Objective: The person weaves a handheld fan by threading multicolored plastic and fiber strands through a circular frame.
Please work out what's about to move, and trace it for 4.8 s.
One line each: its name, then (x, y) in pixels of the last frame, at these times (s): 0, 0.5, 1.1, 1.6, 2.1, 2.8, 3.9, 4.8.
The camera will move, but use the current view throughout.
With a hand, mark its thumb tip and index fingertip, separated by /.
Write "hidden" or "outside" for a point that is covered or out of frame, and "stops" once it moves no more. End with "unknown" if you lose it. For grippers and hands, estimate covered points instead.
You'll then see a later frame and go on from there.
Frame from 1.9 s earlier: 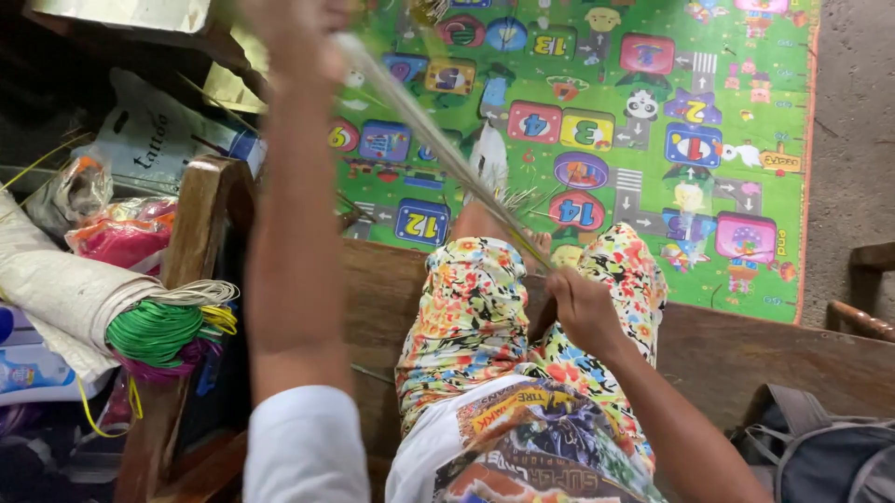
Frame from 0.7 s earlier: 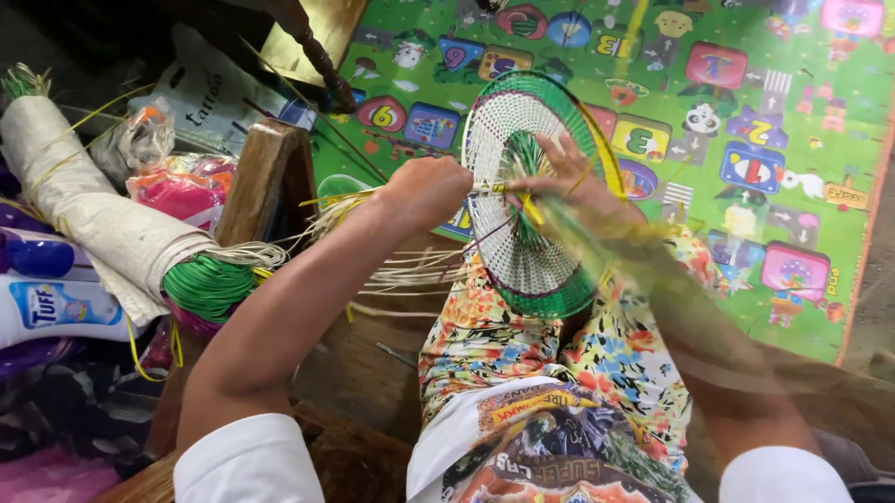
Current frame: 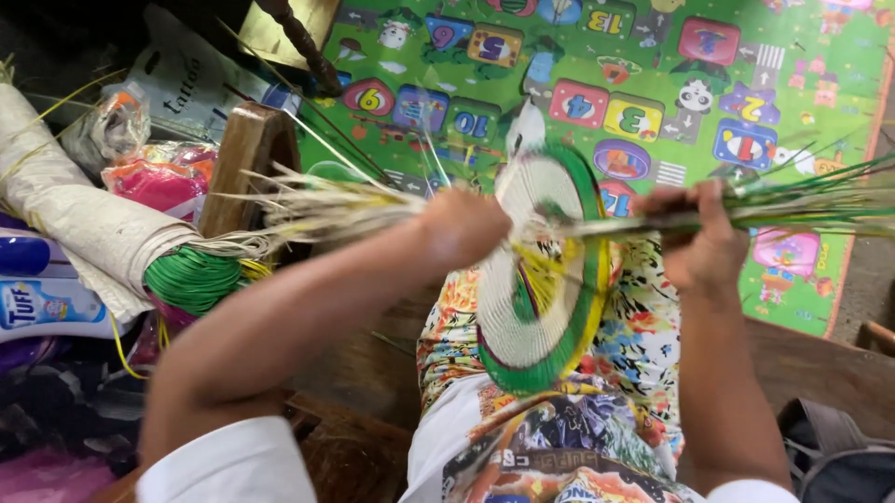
round woven green, white and yellow fan with loose strands: (545, 265) (549, 275) (564, 274) (569, 286) (555, 281) stops
left hand: (472, 228)/(469, 236) (502, 244)/(503, 264) (490, 222)/(490, 234) (541, 272)/(522, 242) (538, 248)/(537, 239) (515, 253)/(519, 245) (542, 258)/(539, 249) (522, 253)/(518, 253)
right hand: (708, 183)/(689, 202) (819, 301)/(826, 325) (518, 263)/(507, 219) (477, 166)/(502, 183) (504, 158)/(507, 133) (522, 247)/(527, 243) (496, 210)/(507, 209) (534, 258)/(541, 262)

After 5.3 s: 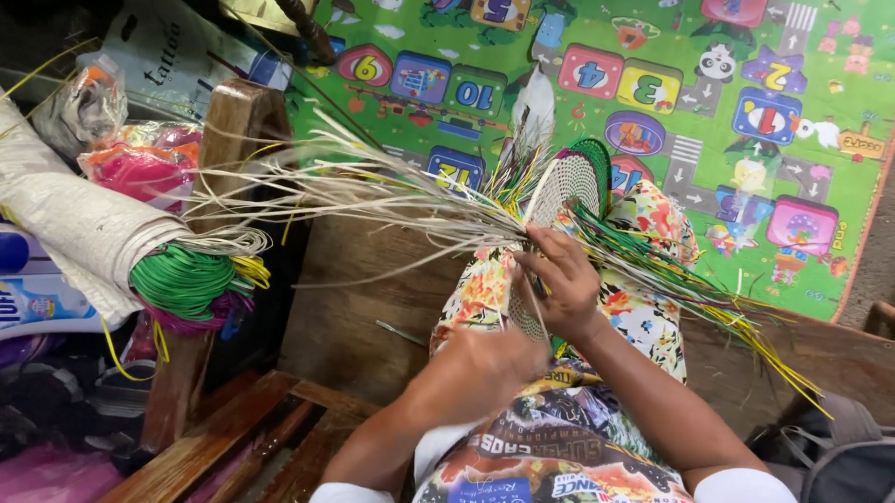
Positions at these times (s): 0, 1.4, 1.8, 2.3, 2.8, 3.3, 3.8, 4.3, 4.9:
left hand: (523, 366)/(526, 375) (481, 299)/(479, 297) (499, 390)/(502, 380) (513, 229)/(513, 213) (484, 226)/(483, 218) (487, 444)/(511, 449) (475, 187)/(475, 198) (486, 217)/(484, 220) (503, 247)/(488, 241)
right hand: (511, 266)/(517, 254) (526, 235)/(533, 235) (545, 219)/(538, 215) (526, 192)/(529, 190) (523, 205)/(531, 203) (536, 239)/(536, 229) (521, 196)/(520, 198) (506, 195)/(514, 192) (515, 194)/(516, 199)

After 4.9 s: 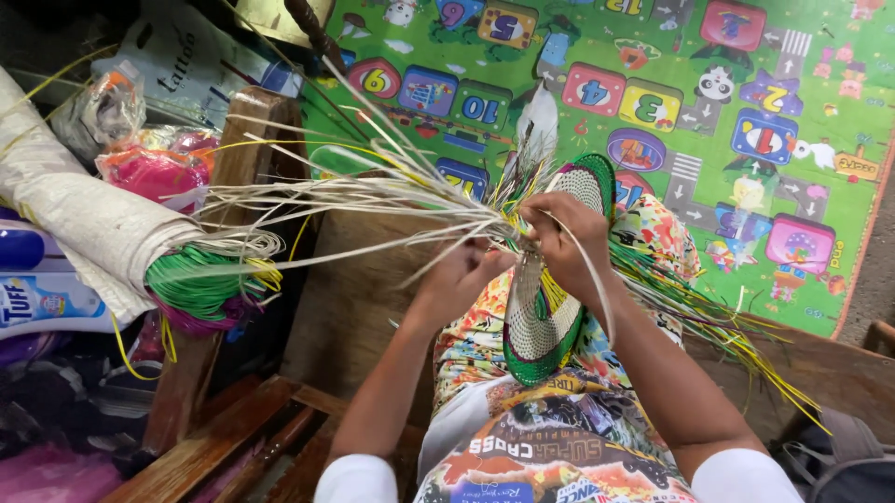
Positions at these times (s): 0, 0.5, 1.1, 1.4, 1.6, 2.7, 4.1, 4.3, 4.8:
left hand: (512, 259)/(497, 253) (438, 177)/(443, 189) (490, 241)/(491, 237) (498, 235)/(504, 238) (486, 279)/(484, 286) (512, 239)/(522, 230) (526, 254)/(521, 235) (527, 256)/(523, 234) (515, 221)/(517, 221)
right hand: (524, 208)/(525, 212) (502, 201)/(503, 199) (499, 193)/(498, 195) (509, 196)/(518, 200) (534, 251)/(543, 253) (463, 411)/(449, 420) (421, 469)/(425, 464) (415, 452)/(420, 449) (440, 451)/(440, 451)

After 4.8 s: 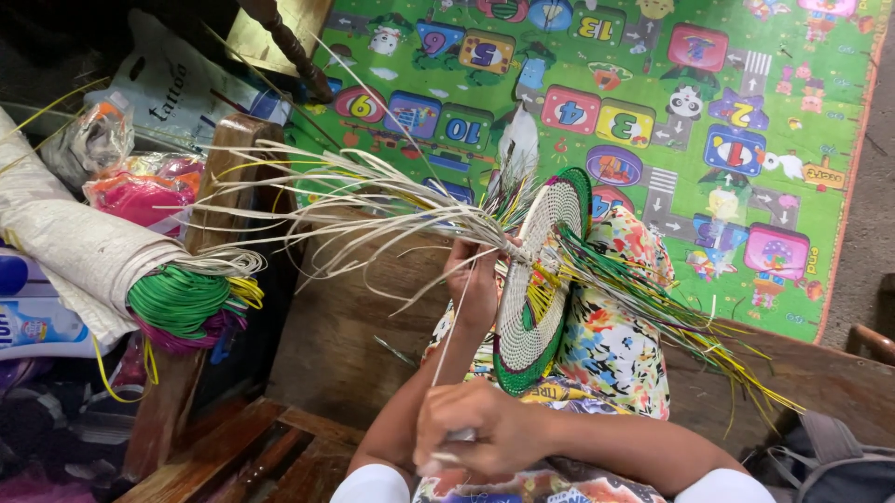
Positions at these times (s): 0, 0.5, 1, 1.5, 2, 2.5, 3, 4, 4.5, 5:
left hand: (497, 240)/(499, 240) (490, 233)/(492, 228) (505, 217)/(501, 220) (506, 212)/(501, 211) (506, 218)/(502, 213) (456, 255)/(459, 267) (502, 281)/(494, 275) (541, 264)/(544, 258) (549, 256)/(551, 256) (545, 243)/(549, 237)
right hand: (425, 464)/(426, 465) (667, 374)/(697, 353) (558, 249)/(556, 242) (539, 245)/(531, 241) (504, 218)/(500, 213) (594, 218)/(597, 219) (510, 242)/(510, 249) (560, 95)/(540, 104) (521, 174)/(511, 179) (522, 120)/(522, 121)

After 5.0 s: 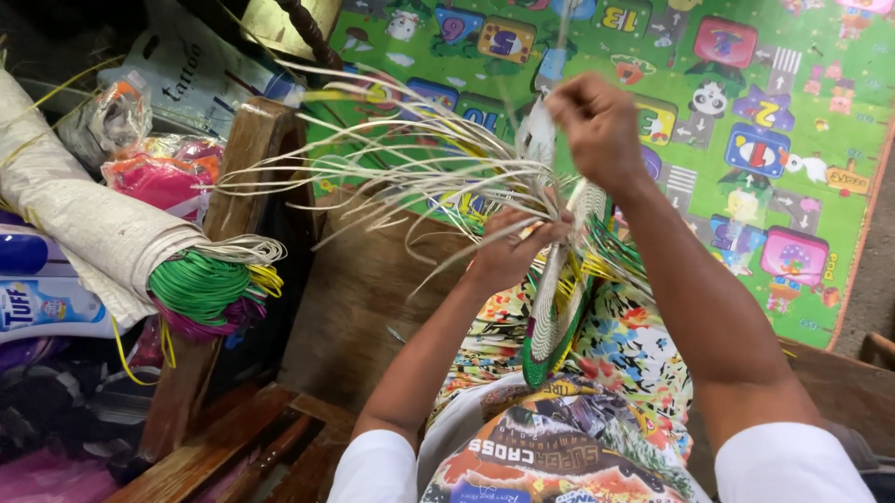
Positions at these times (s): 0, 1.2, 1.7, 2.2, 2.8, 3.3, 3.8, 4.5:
round woven green, white and yellow fan with loose strands: (565, 277) hidden (777, 147) (832, 37) (599, 254) (606, 257) (601, 261) (604, 271)
left hand: (566, 229)/(570, 223) (398, 215)/(402, 221) (590, 313)/(597, 309) (537, 271)/(535, 257) (500, 274)/(499, 266) (507, 257)/(489, 226) (585, 263)/(599, 254) (598, 284)/(598, 273)
right hand: (547, 101)/(547, 102) outside (846, 147)/(835, 149) (799, 157)/(790, 156) (658, 324)/(660, 321) (660, 335)/(688, 300) (602, 268)/(609, 264) (731, 184)/(728, 198)

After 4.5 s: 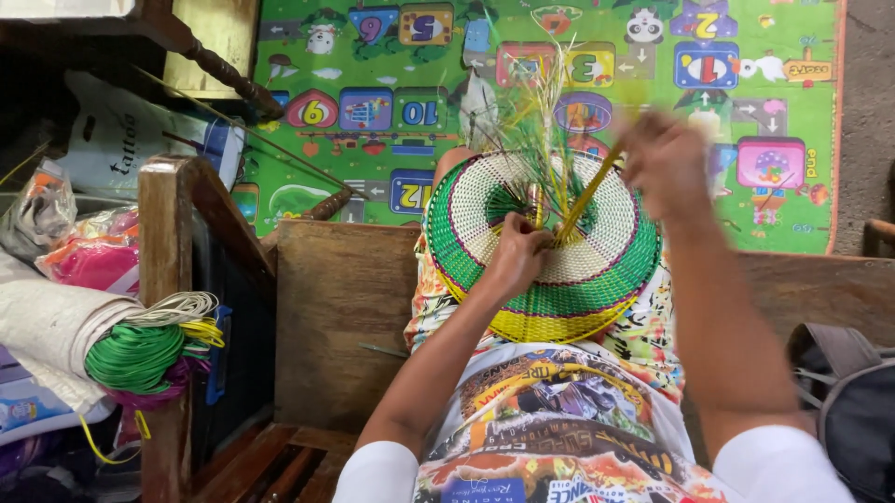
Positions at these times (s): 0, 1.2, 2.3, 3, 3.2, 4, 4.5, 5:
round woven green, white and yellow fan with loose strands: (543, 240) (535, 248) (525, 247) (523, 247) stops
right hand: (626, 126)/(625, 141) (551, 261)/(559, 261) (548, 256)/(551, 246) (571, 240)/(579, 233) (551, 247)/(545, 237) (587, 222)/(590, 224) (539, 255)/(548, 248) (541, 259)/(544, 238)

